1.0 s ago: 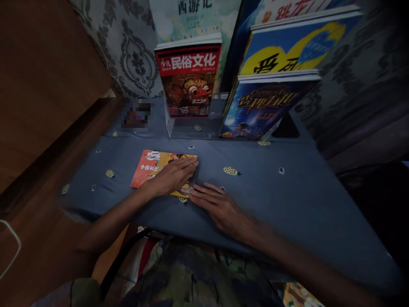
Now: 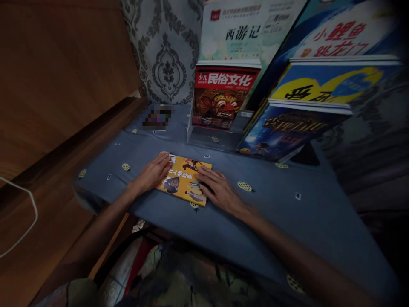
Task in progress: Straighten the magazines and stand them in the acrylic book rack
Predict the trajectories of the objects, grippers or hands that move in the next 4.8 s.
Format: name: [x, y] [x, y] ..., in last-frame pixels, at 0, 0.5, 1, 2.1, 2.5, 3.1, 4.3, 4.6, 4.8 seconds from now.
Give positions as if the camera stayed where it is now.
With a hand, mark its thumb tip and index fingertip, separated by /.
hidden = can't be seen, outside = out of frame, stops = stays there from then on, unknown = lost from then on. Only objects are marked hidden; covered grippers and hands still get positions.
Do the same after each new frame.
orange and yellow illustrated book: [179, 177] [182, 181] [194, 183] [194, 183] [200, 175] [211, 160] [210, 193] [212, 172] [223, 126]
left hand: [169, 168]/[171, 158] [172, 178]/[178, 168] [192, 164]/[197, 157] [182, 162]/[179, 158] [190, 144]/[192, 152] [198, 148]/[195, 150] [186, 177]/[191, 174] [194, 155]/[192, 159] [198, 114]/[198, 123]
right hand: [201, 186]/[193, 177] [204, 187]/[200, 177] [212, 195]/[205, 190] [200, 188]/[208, 167] [220, 172]/[218, 163] [228, 166]/[227, 154] [234, 205]/[228, 184] [239, 183]/[229, 168] [248, 139]/[238, 134]

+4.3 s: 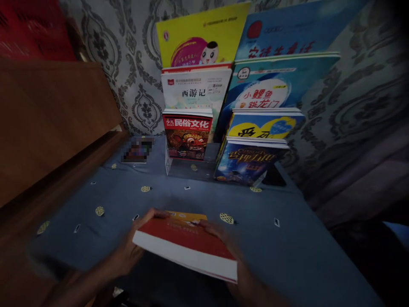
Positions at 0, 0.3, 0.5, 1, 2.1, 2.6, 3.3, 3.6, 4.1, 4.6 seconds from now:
orange and yellow illustrated book: [185, 241] [185, 214] [190, 166] [189, 153] [187, 155] stops
left hand: [156, 227]/[166, 217] [165, 199]/[166, 200] [166, 157]/[169, 163] [172, 145]/[175, 147] [167, 146]/[170, 146] [167, 146]/[170, 148] [167, 147]/[170, 147] [167, 147]/[169, 146] [165, 145]/[168, 143] [156, 144]/[160, 142]
right hand: [212, 251]/[202, 226] [212, 225]/[201, 208] [212, 179]/[204, 172] [205, 160]/[201, 157] [206, 161]/[201, 152] [205, 162]/[206, 149] [206, 163]/[203, 148] [205, 163]/[203, 148] [205, 162]/[205, 148] [204, 161]/[209, 144]

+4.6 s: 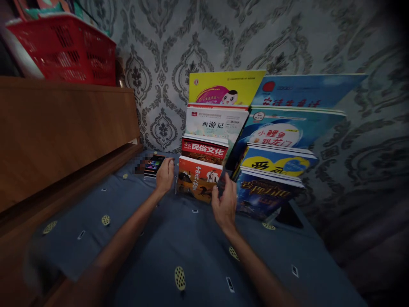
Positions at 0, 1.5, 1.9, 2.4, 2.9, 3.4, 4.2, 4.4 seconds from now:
black and orange lion-cover magazines: [150, 166] [147, 188] [147, 192] [152, 216] [169, 260] stops
left hand: [171, 162]/[174, 160] [156, 192]/[150, 194] [153, 185]/[149, 176] [158, 210]/[156, 196] [163, 229]/[170, 225] [165, 231]/[173, 224] [180, 239]/[185, 221] [180, 241]/[184, 222]
right hand: [216, 186]/[223, 171] [182, 214]/[172, 210] [183, 214]/[173, 209] [182, 213]/[173, 210] [172, 228]/[164, 215] [186, 238]/[183, 218] [192, 241]/[189, 222] [193, 243]/[187, 227]

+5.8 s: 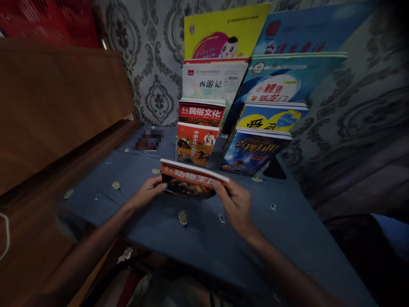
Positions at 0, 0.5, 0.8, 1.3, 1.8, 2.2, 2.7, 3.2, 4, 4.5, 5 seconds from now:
black and orange lion-cover magazines: [191, 182] [185, 195] stops
left hand: [167, 180]/[175, 183] [171, 183]/[170, 176] [175, 176]/[178, 172] [173, 177]/[177, 169] [174, 177]/[177, 169] [173, 177]/[178, 169] [176, 179]/[185, 171] [197, 189]/[206, 184] [197, 228]/[211, 224] [188, 204]/[199, 197] [174, 173]/[180, 167]
right hand: [212, 181]/[203, 179] [200, 173]/[202, 170] [190, 179]/[185, 167] [184, 184]/[182, 170] [198, 183]/[197, 170] [205, 180]/[201, 167] [206, 177]/[203, 164] [206, 176]/[203, 164] [205, 177]/[201, 166] [202, 182]/[199, 168] [194, 183]/[190, 176]

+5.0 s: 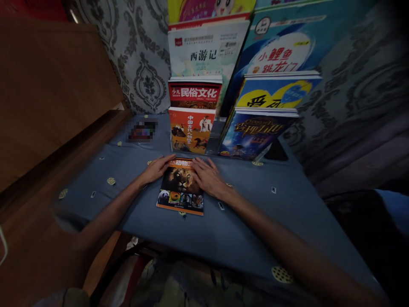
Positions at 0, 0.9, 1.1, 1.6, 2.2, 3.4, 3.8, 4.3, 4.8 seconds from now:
black and orange lion-cover magazines: [183, 185] [181, 184] [181, 183] [174, 180] [173, 182] [171, 181] stops
left hand: [170, 164]/[176, 157] [168, 164]/[175, 157] [168, 164]/[176, 157] [173, 164]/[174, 165] [193, 180]/[186, 172] [187, 174]/[186, 175] [190, 192]/[188, 181] [177, 208]/[183, 195] [175, 199]/[181, 196]
right hand: [191, 173]/[186, 165] [181, 212]/[170, 200] [185, 210]/[177, 196] [174, 202]/[167, 194] [208, 167]/[201, 166] [205, 161]/[199, 153] [199, 167]/[192, 163] [193, 168]/[186, 163] [191, 178]/[184, 174]

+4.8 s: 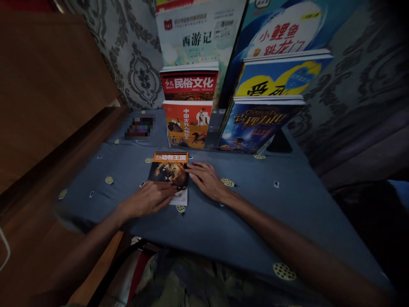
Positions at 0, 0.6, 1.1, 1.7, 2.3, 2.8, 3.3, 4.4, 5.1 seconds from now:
black and orange lion-cover magazines: [167, 178] [168, 178] [169, 177] [168, 178] [168, 178] [168, 179] [168, 179] [166, 180] [181, 162]
left hand: [172, 197]/[179, 194] [174, 192]/[182, 185] [186, 168]/[191, 159] [162, 164]/[164, 155] [162, 165]/[164, 155] [164, 171]/[164, 159] [173, 202]/[177, 182] [154, 160]/[155, 163] unknown
right hand: [189, 175]/[182, 171] [184, 201]/[181, 189] [184, 201]/[181, 189] [182, 198]/[178, 185] [176, 183]/[177, 162] [177, 197]/[178, 172] [177, 198]/[178, 173] [180, 212]/[177, 173] [201, 181]/[185, 173]

